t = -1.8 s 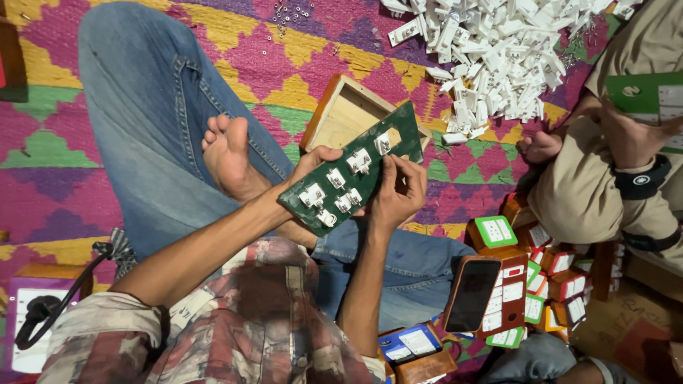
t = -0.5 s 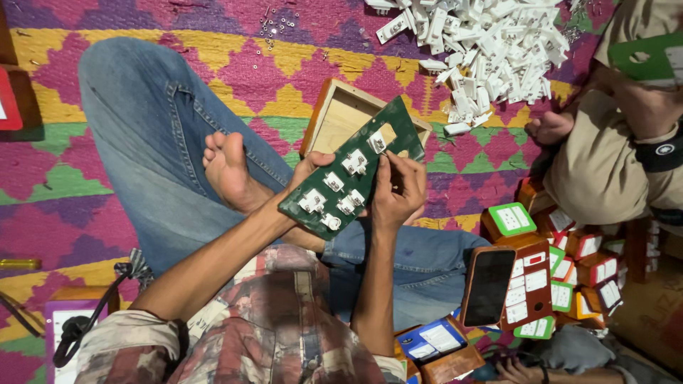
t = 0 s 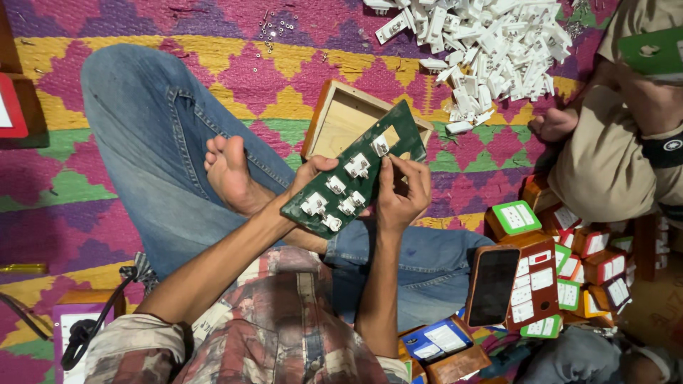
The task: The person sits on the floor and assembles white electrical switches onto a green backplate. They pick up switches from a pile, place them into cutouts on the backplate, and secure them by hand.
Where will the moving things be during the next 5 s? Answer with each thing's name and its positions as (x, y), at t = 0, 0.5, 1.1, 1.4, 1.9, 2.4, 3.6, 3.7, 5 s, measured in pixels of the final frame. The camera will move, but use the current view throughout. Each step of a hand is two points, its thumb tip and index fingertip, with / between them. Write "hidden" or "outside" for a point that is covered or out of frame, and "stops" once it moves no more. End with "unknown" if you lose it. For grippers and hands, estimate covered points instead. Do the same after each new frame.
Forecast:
left hand: (332, 161)/(368, 165) (330, 159)/(369, 166) (334, 155)/(365, 164) (344, 156)/(362, 165) (348, 147)/(366, 162) (348, 151)/(360, 161) (335, 155)/(373, 163) (339, 153)/(373, 162) (331, 156)/(364, 164)
right hand: (385, 160)/(393, 156) (384, 155)/(393, 153) (395, 153)/(399, 147) (303, 76)/(308, 68) (255, 53)/(254, 42) (255, 48)/(256, 38) (381, 157)/(387, 151) (382, 157)/(387, 151) (371, 162)/(386, 157)

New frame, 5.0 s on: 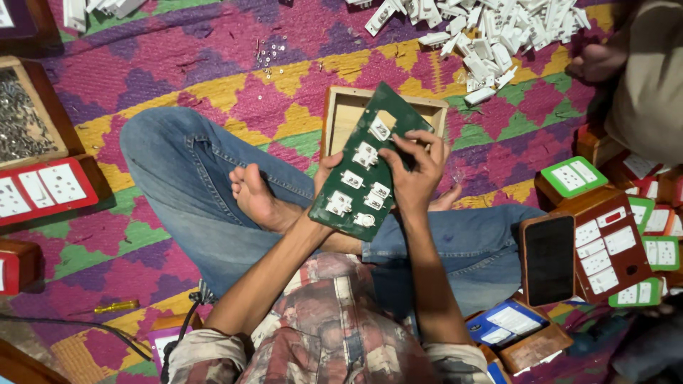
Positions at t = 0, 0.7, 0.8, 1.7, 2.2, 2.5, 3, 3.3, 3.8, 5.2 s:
green backplate with white switches: (368, 165) (365, 161) (367, 163) (344, 170) (335, 177) (329, 181) (326, 179) (342, 180) (355, 173) (356, 179)
left hand: (340, 154)/(377, 154) (333, 155)/(369, 150) (334, 152)/(370, 151) (361, 184)/(320, 120) (360, 173)/(338, 130) (353, 178)/(330, 137) (345, 155)/(285, 115) (355, 153)/(305, 132) (368, 159)/(321, 133) (372, 168)/(313, 128)
right hand: (382, 151)/(395, 142) (374, 158)/(385, 140) (374, 157)/(386, 148) (370, 173)/(378, 139) (363, 149)/(369, 136) (269, 57)/(256, 43) (270, 49)/(264, 43) (319, 51)/(321, 43) (430, 163)/(434, 152) (393, 165)/(413, 157)

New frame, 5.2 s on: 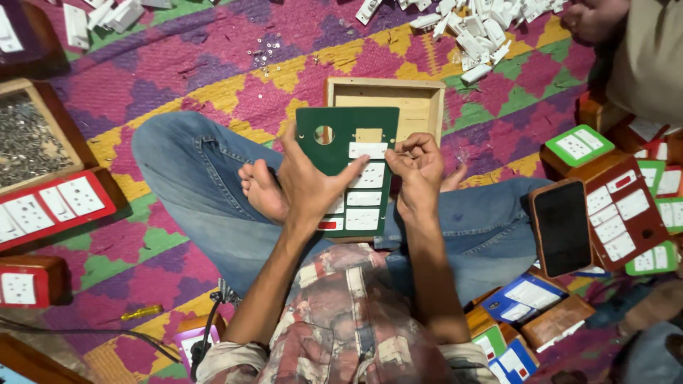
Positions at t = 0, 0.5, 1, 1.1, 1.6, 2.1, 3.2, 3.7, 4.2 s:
green backplate with white switches: (348, 172) (356, 169) (358, 168) (358, 168) (336, 161) (302, 155) (341, 176) stops
left hand: (363, 159)/(301, 124) (404, 196)/(388, 136) (405, 191)/(386, 135) (404, 191)/(388, 137) (367, 180)/(340, 125) (307, 185)/(297, 124) (324, 150)/(358, 124) stops
right hand: (386, 154)/(406, 144) (395, 152)/(407, 137) (394, 150)/(406, 135) (394, 151)/(406, 136) (386, 122)/(381, 113) (285, 70)/(282, 61) (377, 129)/(380, 118) (368, 132)/(369, 122) (362, 132)/(366, 125)

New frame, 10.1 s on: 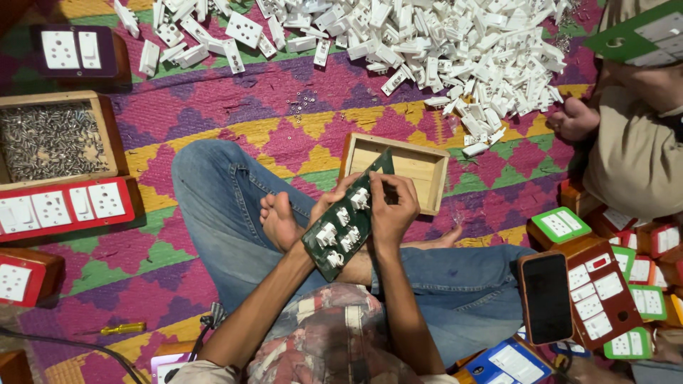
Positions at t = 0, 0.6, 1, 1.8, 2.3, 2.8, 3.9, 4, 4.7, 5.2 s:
right hand: (374, 175)/(379, 176) (376, 179)/(379, 173) (376, 183)/(379, 174) (380, 182)/(386, 174) (383, 184)/(384, 178) (377, 184)/(382, 177) (381, 178)/(392, 181) (381, 177)/(395, 175) (377, 184)/(379, 178) (377, 180)/(383, 185)

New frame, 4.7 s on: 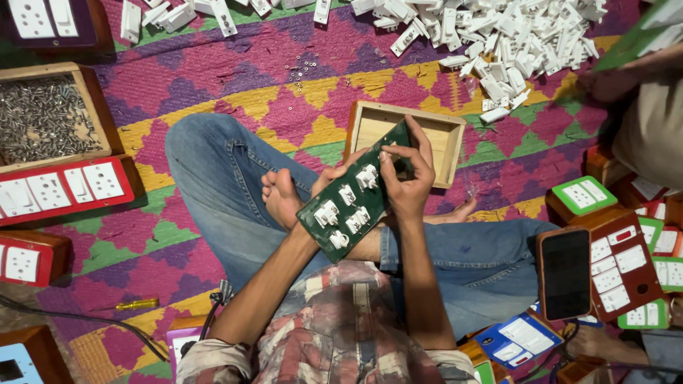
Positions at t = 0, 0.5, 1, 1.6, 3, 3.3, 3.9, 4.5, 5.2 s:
green backplate with white switches: (357, 193) (358, 193) (352, 194) (370, 201) (381, 206) stops
left hand: (342, 169)/(372, 150) (345, 171)/(375, 151) (340, 165)/(369, 146) (369, 184)/(378, 164) (371, 196)/(379, 171) (368, 189)/(375, 171) stops
right hand: (384, 155)/(385, 148) (384, 151)/(390, 156) (381, 156)/(386, 150) (388, 166)/(392, 159) (389, 175)/(397, 171) (387, 176)/(394, 172) (389, 178)/(391, 174) (388, 176)/(394, 174) (386, 169)/(398, 171)

